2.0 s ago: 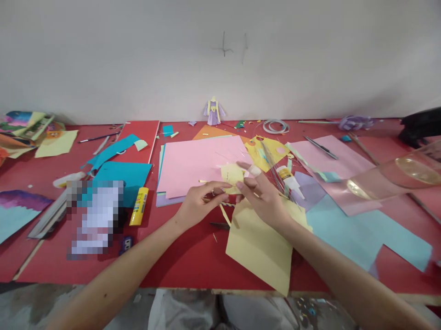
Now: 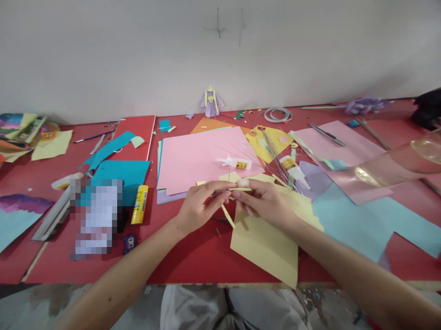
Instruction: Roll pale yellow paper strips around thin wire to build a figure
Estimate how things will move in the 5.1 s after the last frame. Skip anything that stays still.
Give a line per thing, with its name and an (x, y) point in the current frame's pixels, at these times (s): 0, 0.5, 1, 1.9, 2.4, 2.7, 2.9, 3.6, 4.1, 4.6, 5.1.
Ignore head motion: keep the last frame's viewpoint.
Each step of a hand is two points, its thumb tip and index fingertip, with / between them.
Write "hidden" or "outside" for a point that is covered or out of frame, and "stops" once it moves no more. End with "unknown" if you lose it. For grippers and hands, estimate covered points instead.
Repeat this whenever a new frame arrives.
small pale yellow paper piece: (236, 182) (234, 178) (235, 174) (236, 173) (236, 171) (236, 172) (235, 172) (233, 174) stops
right hand: (232, 194)/(230, 196) (233, 192)/(232, 195) (236, 189)/(232, 193) (236, 192)/(228, 195) (235, 193)/(233, 200) (236, 192)/(236, 203) (235, 192)/(237, 204) (233, 193)/(233, 199) (233, 194)/(230, 197) (233, 194)/(234, 200) (233, 193)/(235, 201)

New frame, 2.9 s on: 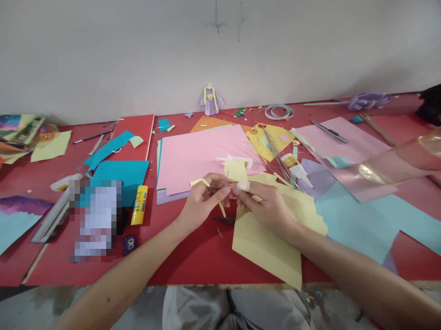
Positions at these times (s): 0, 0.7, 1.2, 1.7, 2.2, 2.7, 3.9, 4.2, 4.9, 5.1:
right hand: (236, 191)/(238, 204) (233, 193)/(233, 199) stops

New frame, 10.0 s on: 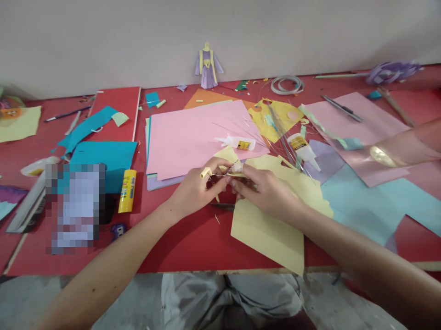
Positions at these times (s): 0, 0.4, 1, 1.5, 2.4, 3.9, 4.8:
wire figure with yellow paper-wrapped limbs: (220, 175) (221, 175) (221, 176) (221, 178) (223, 180) (216, 185) (210, 171)
small pale yellow paper piece: (228, 158) (228, 158) (228, 158) (227, 159) (227, 161) (234, 164) (238, 178)
left hand: (229, 179)/(232, 168) (229, 179)/(232, 168) (229, 180)/(233, 168) (229, 182)/(233, 168) (230, 184)/(232, 169) (232, 184)/(236, 173) (222, 160)/(235, 159)
right hand: (235, 183)/(231, 182) (235, 183)/(230, 180) (235, 183)/(232, 183) (236, 184)/(232, 182) (237, 185)/(233, 183) (238, 183)/(240, 192) (239, 187)/(233, 150)

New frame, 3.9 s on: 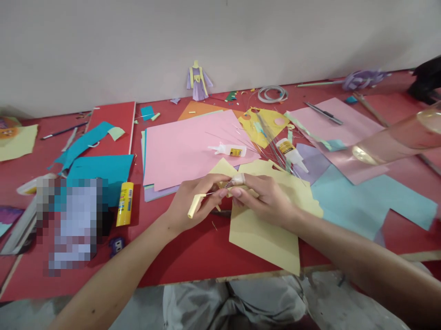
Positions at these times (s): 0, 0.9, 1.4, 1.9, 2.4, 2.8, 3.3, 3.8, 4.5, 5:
wire figure with yellow paper-wrapped limbs: (210, 192) (204, 179) (207, 182) (206, 182) (204, 181) (206, 183) (208, 184) (212, 185) stops
small pale yellow paper piece: (226, 171) (231, 185) (230, 182) (232, 188) (230, 187) (232, 185) (236, 187) (239, 170) stops
left hand: (225, 191)/(229, 180) (214, 169)/(227, 167) (215, 172)/(228, 168) (216, 170)/(228, 169) (215, 169)/(225, 172) (216, 169)/(224, 181) (219, 173)/(224, 188) (224, 179)/(235, 178) (225, 181)/(236, 175) (226, 181)/(234, 173)
right hand: (230, 190)/(234, 197) (232, 193)/(225, 158) (228, 188)/(224, 157) (230, 178)/(224, 168) (235, 179)/(221, 169) (229, 187)/(222, 169) (229, 191)/(221, 174) (227, 180)/(225, 184) (229, 176)/(229, 184) (228, 179)/(231, 186)

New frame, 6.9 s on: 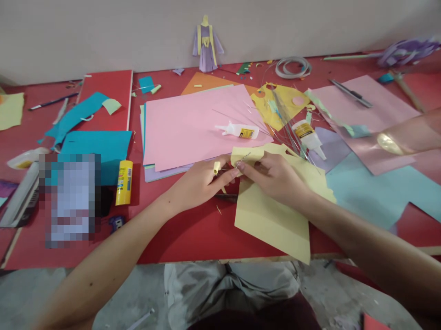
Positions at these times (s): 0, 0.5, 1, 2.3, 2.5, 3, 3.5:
small pale yellow paper piece: (246, 156) (246, 155) (246, 155) (246, 156) (246, 157) (248, 154) (256, 144)
left hand: (238, 170)/(240, 167) (239, 172)/(237, 170) (238, 172)/(234, 173) (239, 174)/(238, 170) (239, 173)/(239, 170) (241, 171)/(243, 161) (240, 171)/(239, 166)
right hand: (236, 164)/(238, 172) (235, 165)/(242, 175) (236, 165)/(245, 176) (236, 165)/(242, 176) (236, 165)/(238, 172) (236, 163)/(242, 164) (246, 153)/(250, 157)

